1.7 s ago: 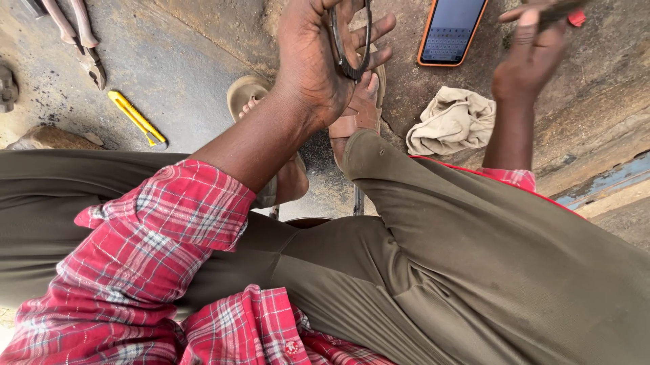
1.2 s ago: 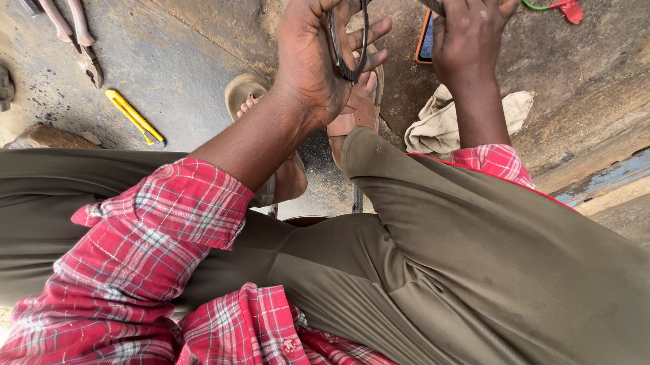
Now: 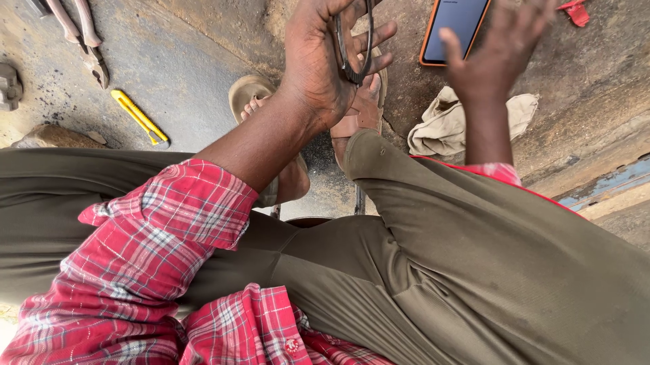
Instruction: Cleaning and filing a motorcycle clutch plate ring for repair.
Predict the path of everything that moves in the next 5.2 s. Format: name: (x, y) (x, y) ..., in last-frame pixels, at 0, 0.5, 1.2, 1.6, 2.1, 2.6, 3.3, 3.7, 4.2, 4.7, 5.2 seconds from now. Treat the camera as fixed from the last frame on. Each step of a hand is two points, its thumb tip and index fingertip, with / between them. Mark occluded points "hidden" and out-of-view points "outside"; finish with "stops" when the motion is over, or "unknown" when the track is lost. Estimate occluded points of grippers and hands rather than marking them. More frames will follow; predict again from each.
black clutch plate ring: (353, 38) (349, 40) (351, 38) (352, 41) (356, 41) (359, 38) (380, 56) (398, 82) (387, 81) (379, 89) (368, 94)
grey and orange hacksaw blade: hidden (537, 24) (537, 24) (537, 24) (537, 24) (537, 24) (583, 32) (498, 27) (495, 23) (480, 37) (450, 31)
left hand: (335, 1)/outside (334, 0)/outside outside (340, 1)/outside (337, 0)/outside (338, 3)/outside (361, 17)/(408, 10) (380, 45)/(413, 48) (377, 51)/(403, 66) (366, 53)/(386, 63) (356, 58)/(385, 70)
right hand: (456, 42)/outside (412, 42)/outside (430, 44)/(506, 1) (432, 31)/outside (436, 48)/outside (481, 43)/(549, 2) (530, 67)/(534, 56) (431, 63)/(447, 47) (405, 46)/(412, 37) (389, 59)/(393, 50) (377, 62)/(382, 52)

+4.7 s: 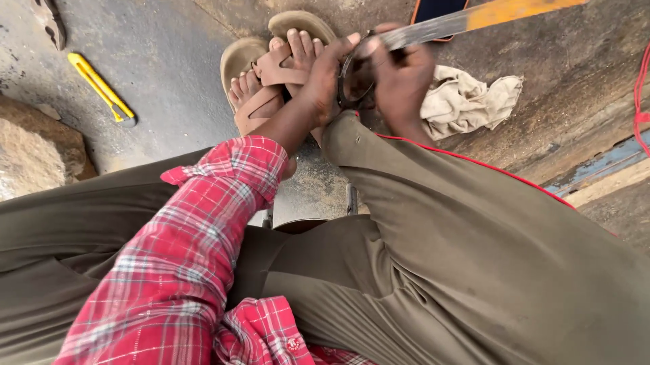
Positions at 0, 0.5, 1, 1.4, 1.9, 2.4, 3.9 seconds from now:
grey and orange hacksaw blade: (469, 20) (438, 12) (439, 14) (455, 6) (464, 21) (458, 19) (517, 15)
left hand: (348, 34)/(370, 45) (338, 38)/(369, 53) (341, 33)/(367, 38) (341, 37)/(356, 37) (349, 32)/(371, 40) (352, 34)/(374, 50) (343, 33)/(365, 42)
right hand: (372, 41)/(376, 32) (360, 44)/(365, 34) (359, 45)/(362, 35) (373, 34)/(378, 25) (373, 42)/(377, 32) (370, 45)/(372, 36) (419, 11)/outside

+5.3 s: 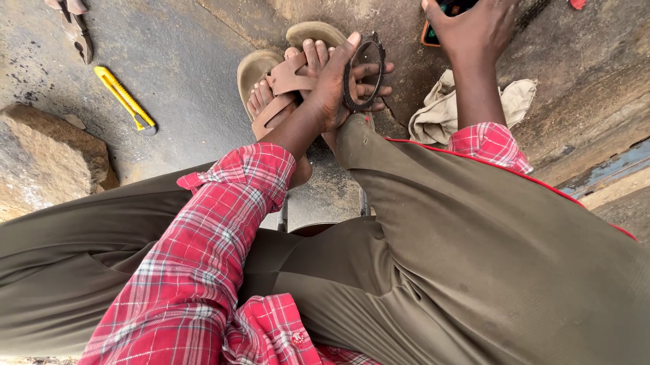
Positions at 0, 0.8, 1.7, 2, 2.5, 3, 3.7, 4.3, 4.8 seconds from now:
left hand: (351, 39)/(367, 44) (345, 38)/(369, 40) (346, 36)/(366, 28) (346, 36)/(365, 30) (349, 38)/(367, 32) (349, 38)/(366, 32) (349, 38)/(367, 31) (350, 39)/(373, 42) (352, 45)/(391, 35)
right hand: (434, 9)/outside (433, 6)/outside (435, 15)/outside (431, 18)/outside (436, 15)/outside (437, 12)/outside (421, 53)/(477, 3) (424, 57)/(487, 11) (500, 45)/(535, 30)

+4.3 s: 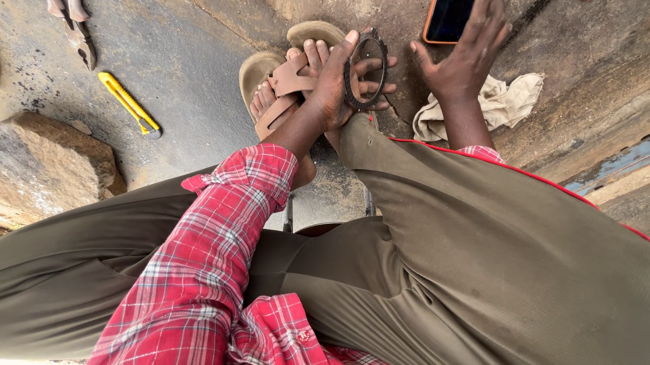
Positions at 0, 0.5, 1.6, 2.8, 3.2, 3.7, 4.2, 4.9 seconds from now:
black clutch plate ring: (366, 71) (365, 72) (252, 285) outside outside outside outside outside
grey and orange hacksaw blade: (532, 12) (532, 13) outside hidden hidden hidden hidden hidden
left hand: (346, 37)/(370, 39) (348, 43)/(387, 33) (116, 301)/(352, 170) unknown
right hand: (422, 54)/(484, 6) (498, 40)/(533, 24) (521, 84)/(524, 81) unknown

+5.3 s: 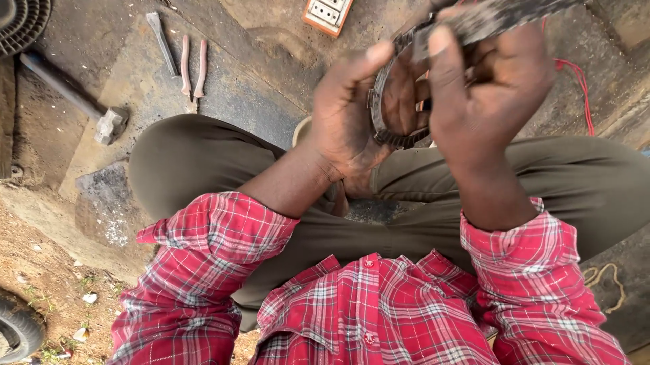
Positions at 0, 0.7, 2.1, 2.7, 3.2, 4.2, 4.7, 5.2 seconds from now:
black clutch plate ring: (408, 83) (416, 99) (415, 107) (406, 108) (403, 105) (397, 105) (404, 110) (395, 109)
grey and orange hacksaw blade: (523, 10) (536, 19) (503, 28) (480, 25) (482, 23) (479, 21) (489, 26) (486, 28)
left hand: (376, 64)/(432, 40) (393, 59)/(445, 26) (383, 38)/(443, 69) (373, 33)/(444, 64) (374, 31)/(444, 54) (370, 29)/(433, 61) (391, 30)/(441, 65) (377, 37)/(420, 50)
right hand: (449, 35)/(469, 46) (459, 48)/(468, 42) (449, 56)/(444, 51) (428, 58)/(431, 55) (422, 52)/(430, 56) (420, 57)/(427, 59) (426, 56)/(432, 55) (415, 63)/(429, 79)

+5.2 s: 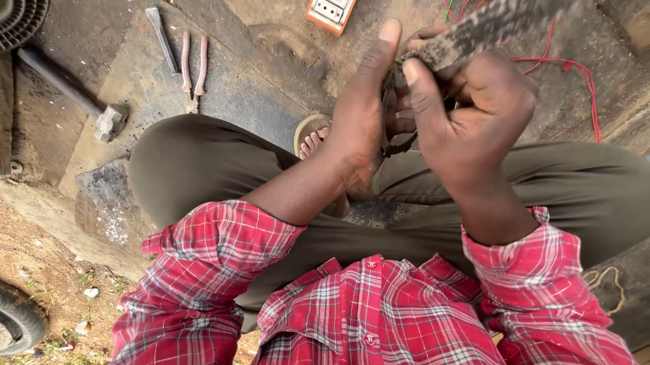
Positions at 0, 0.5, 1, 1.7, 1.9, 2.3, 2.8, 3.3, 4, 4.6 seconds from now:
black clutch plate ring: (404, 103) (405, 93) (406, 90) (411, 94) (409, 91) (411, 96) (411, 99) (409, 100) (413, 105) (372, 37)
grey and orange hacksaw blade: (508, 20) (564, 51) (513, 27) (519, 37) (504, 40) (490, 34) (493, 39) (491, 36) (487, 37) (469, 63)
left hand: (390, 26)/(432, 41) (383, 19)/(442, 25) (379, 26)/(436, 25) (387, 18)/(445, 35) (380, 21)/(436, 37) (382, 28)/(443, 39) (390, 25)/(452, 39) (390, 30)/(444, 54) (380, 31)/(445, 42) (312, 2)/outside
right hand: (429, 55)/(443, 73) (432, 49)/(444, 59) (427, 56)/(436, 60) (421, 68)/(434, 63) (421, 70)/(433, 60) (427, 61)/(437, 51) (437, 59)/(450, 62) (436, 64)/(442, 60) (448, 55)/(454, 54) (531, 15)/(537, 22)

